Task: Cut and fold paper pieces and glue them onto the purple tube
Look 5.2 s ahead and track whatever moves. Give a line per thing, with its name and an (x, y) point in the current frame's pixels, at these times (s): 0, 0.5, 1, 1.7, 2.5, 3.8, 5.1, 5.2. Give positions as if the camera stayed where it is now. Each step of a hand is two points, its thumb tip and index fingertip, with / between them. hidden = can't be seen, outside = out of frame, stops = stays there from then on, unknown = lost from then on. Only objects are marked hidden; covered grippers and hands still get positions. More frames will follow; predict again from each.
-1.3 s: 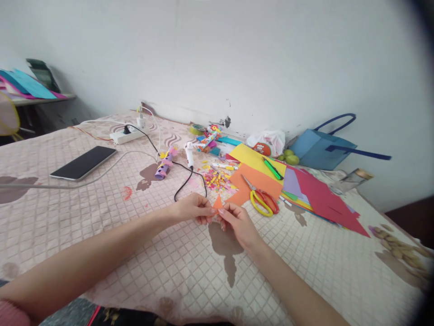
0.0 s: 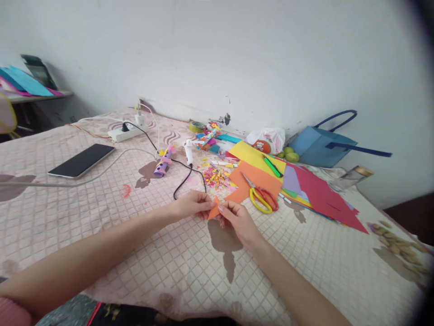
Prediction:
small orange paper piece: (215, 209) (219, 203) (218, 200) (219, 200) (220, 201) (217, 208) (211, 207) (211, 206)
left hand: (219, 206)/(212, 211) (220, 214)/(218, 200) (217, 199)/(215, 190) (209, 207)/(221, 199) (215, 203)/(217, 200) (219, 206)/(213, 208) stops
right hand: (219, 206)/(220, 214) (221, 205)/(223, 213) (226, 200)/(226, 206) (228, 200)/(229, 204) (230, 203)/(229, 199) (226, 202)/(221, 210) (258, 200)/(267, 200) (258, 199)/(266, 200)

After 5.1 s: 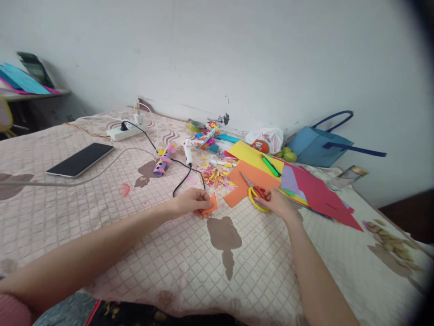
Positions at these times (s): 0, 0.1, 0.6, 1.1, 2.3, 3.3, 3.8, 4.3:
small orange paper piece: (210, 206) (210, 205) (211, 205) (213, 211) (203, 176) stops
scissors with yellow and red handles: (255, 192) (255, 192) (253, 187) (237, 201) (221, 215) stops
left hand: (218, 206)/(209, 207) (217, 206)/(209, 207) (216, 204)/(211, 209) (218, 211)/(213, 214) (209, 183)/(204, 184) stops
right hand: (256, 199)/(265, 199) (256, 198)/(264, 199) (239, 193)/(241, 193) (218, 211)/(223, 207) (214, 214)/(211, 220) (214, 215)/(213, 223) (212, 216)/(217, 226) (212, 215)/(217, 226)

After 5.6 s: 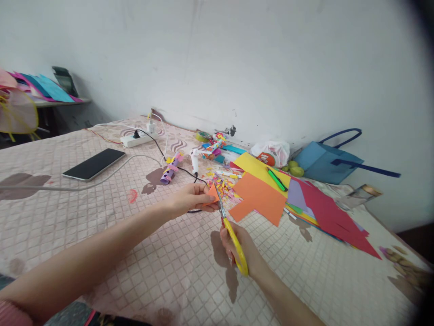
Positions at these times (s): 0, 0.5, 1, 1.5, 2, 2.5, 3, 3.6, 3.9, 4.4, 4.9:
small orange paper piece: (212, 195) (218, 212) (223, 217) (221, 224) (219, 215) (211, 193) (207, 183) stops
scissors with yellow and red handles: (228, 230) (244, 216) (246, 214) (245, 214) (238, 217) (237, 221) (228, 229) stops
left hand: (219, 199)/(210, 200) (223, 216)/(217, 218) (225, 220)/(220, 218) (225, 232)/(221, 223) (227, 223)/(225, 225) (216, 195)/(213, 197) (213, 183)/(212, 185) stops
right hand: (219, 229)/(223, 242) (228, 218)/(230, 220) (228, 220)/(231, 216) (228, 219)/(231, 217) (221, 225)/(226, 224) (228, 220)/(224, 223) (219, 228)/(215, 234) (216, 228)/(216, 235) (217, 226)/(217, 235) (216, 227)/(219, 239) (215, 228)/(219, 240)

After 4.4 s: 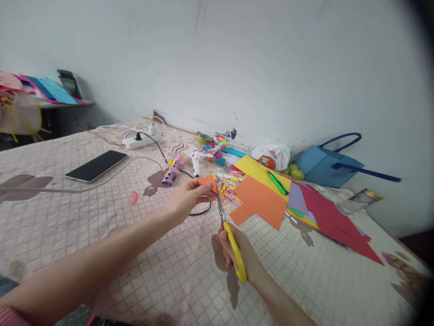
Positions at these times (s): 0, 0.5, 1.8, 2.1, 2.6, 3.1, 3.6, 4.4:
small orange paper piece: (207, 184) (207, 184) (223, 223) (226, 223) (225, 227) (226, 226) (224, 212) (228, 219)
scissors with yellow and red handles: (228, 233) (227, 231) (249, 222) (248, 221) (254, 219) (254, 219) (261, 209) (267, 211)
left hand: (214, 185)/(213, 187) (214, 185)/(213, 186) (226, 210)/(223, 224) (228, 225)/(220, 230) (226, 214)/(221, 233) (226, 211)/(221, 232) (225, 212)/(218, 220) (230, 230)/(228, 217)
right hand: (217, 230)/(221, 243) (216, 232)/(220, 243) (231, 224)/(234, 230) (231, 222)/(234, 227) (235, 218)/(238, 225) (235, 218)/(239, 225) (259, 209)/(264, 205) (231, 218)/(233, 229)

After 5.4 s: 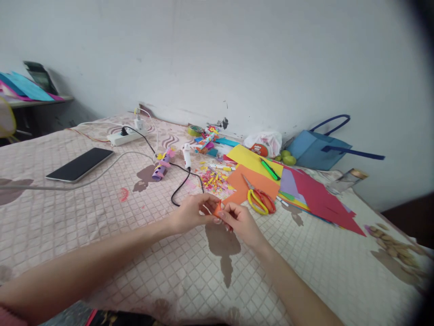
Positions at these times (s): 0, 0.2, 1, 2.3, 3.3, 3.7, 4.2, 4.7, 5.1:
left hand: (220, 219)/(221, 206) (220, 220)/(222, 201) (215, 208)/(216, 195) (218, 209)/(214, 208) (216, 205)/(211, 199) (217, 208)/(213, 200) (218, 217)/(213, 218) (212, 194)/(215, 211) (216, 206)/(213, 199)
right hand: (221, 211)/(226, 220) (219, 211)/(224, 221) (224, 207)/(227, 214) (222, 208)/(224, 210) (212, 224)/(216, 225) (213, 218)/(217, 225) (219, 210)/(220, 216) (223, 210)/(221, 214) (220, 209)/(218, 217)

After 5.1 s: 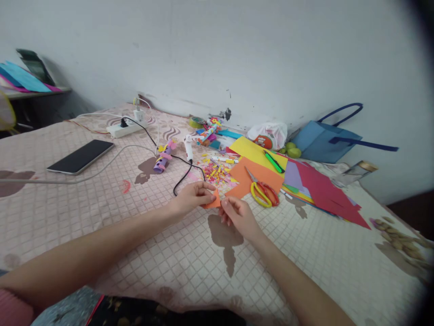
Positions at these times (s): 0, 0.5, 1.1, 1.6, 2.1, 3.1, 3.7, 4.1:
small orange paper piece: (213, 200) (212, 205) (214, 202) (212, 200) (210, 195) (202, 179) stops
scissors with yellow and red handles: (259, 188) (259, 188) (259, 188) (258, 188) (263, 175) (221, 209) stops
left hand: (219, 198)/(215, 191) (220, 200)/(214, 203) (220, 201)/(211, 205) (219, 199)/(211, 204) (216, 195)/(209, 198) (206, 179)/(200, 181) stops
right hand: (222, 202)/(221, 209) (217, 206)/(221, 214) (227, 199)/(226, 207) (260, 194)/(267, 194) (262, 185)/(262, 185) (224, 206)/(218, 216) (218, 210)/(218, 218) (213, 217)/(218, 217)

